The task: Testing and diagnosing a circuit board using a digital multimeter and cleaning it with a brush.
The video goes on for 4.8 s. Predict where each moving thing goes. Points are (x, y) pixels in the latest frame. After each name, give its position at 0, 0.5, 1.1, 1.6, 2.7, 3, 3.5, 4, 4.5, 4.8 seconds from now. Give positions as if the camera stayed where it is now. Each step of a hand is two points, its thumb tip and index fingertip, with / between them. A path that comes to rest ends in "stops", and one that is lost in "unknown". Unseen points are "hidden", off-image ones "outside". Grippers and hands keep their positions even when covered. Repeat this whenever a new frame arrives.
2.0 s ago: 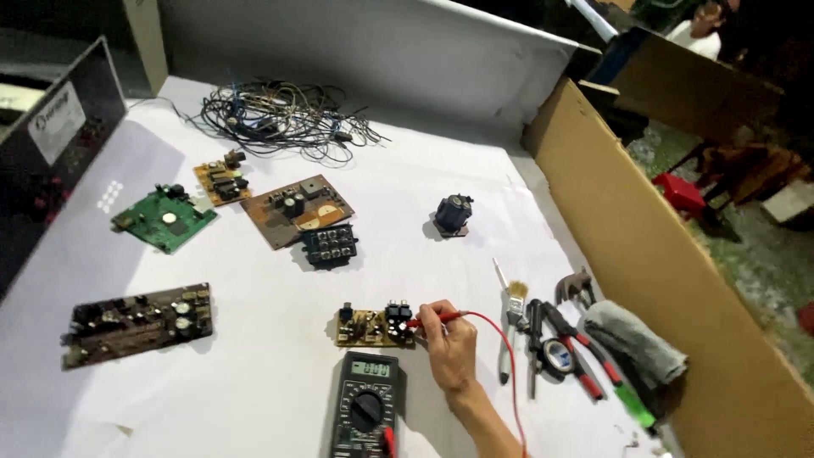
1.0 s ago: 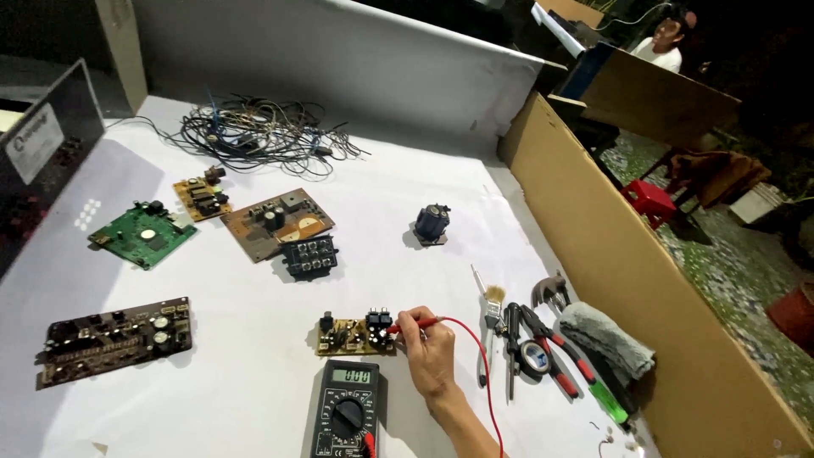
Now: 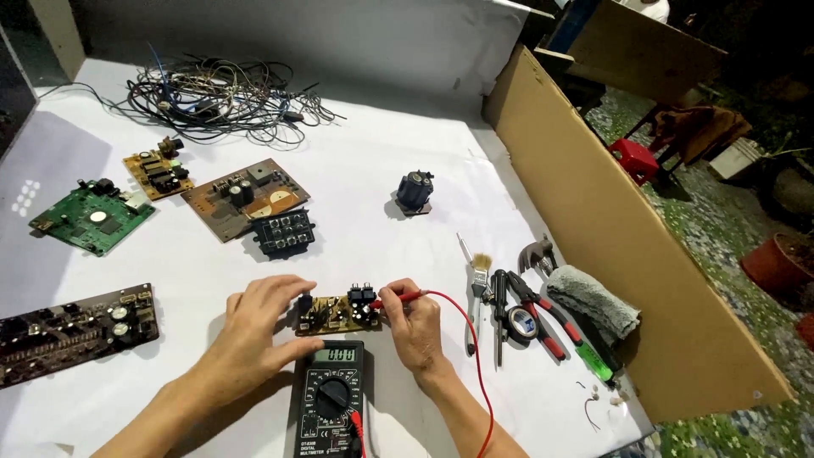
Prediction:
left hand: (322, 343)/(314, 284) (323, 331)/(320, 291) stops

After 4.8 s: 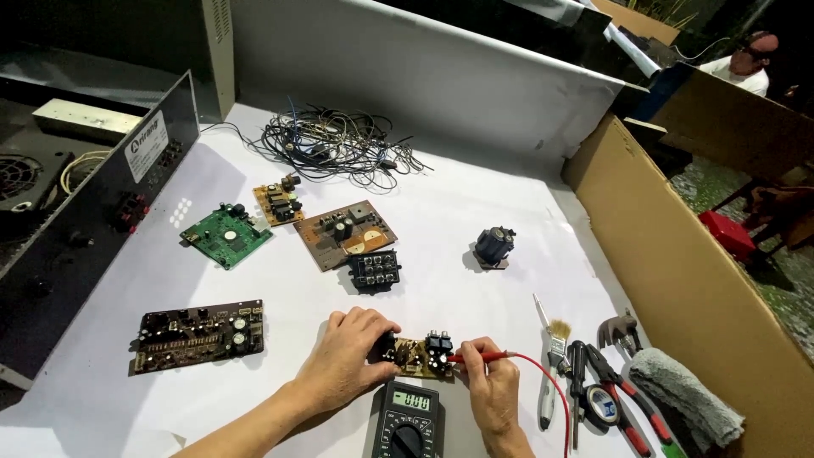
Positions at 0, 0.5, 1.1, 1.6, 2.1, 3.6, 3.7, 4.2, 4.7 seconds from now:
right hand: (468, 344)/(459, 360) (471, 344)/(461, 364) (486, 346)/(473, 360) (472, 348)/(463, 363) (459, 353)/(450, 368) (453, 354)/(445, 370) (452, 353)/(443, 367) (476, 351)/(466, 368) (465, 352)/(458, 370)

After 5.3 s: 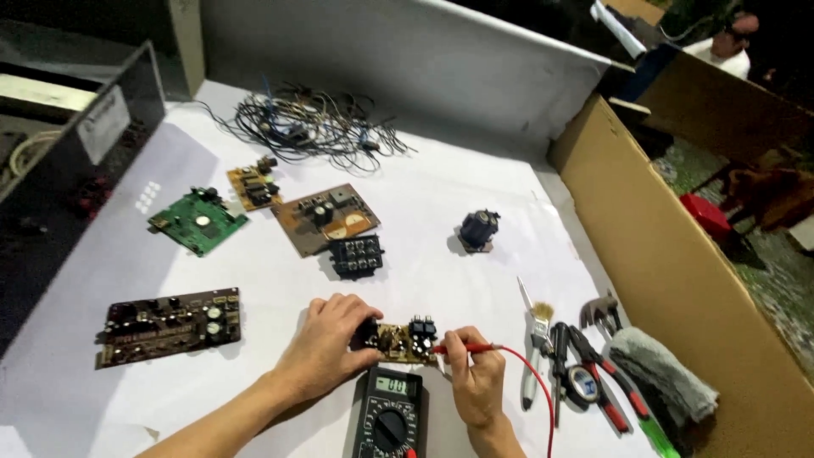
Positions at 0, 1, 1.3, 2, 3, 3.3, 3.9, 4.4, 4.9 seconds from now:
red multimeter test probe: (463, 349) (467, 341) (466, 340) (481, 339) (471, 337) stops
right hand: (451, 335)/(441, 352) (455, 330)/(447, 346) (456, 329)/(449, 344) (473, 328)/(461, 342) (463, 326)/(451, 341) (466, 327)/(453, 342) (464, 325)/(453, 336) stops

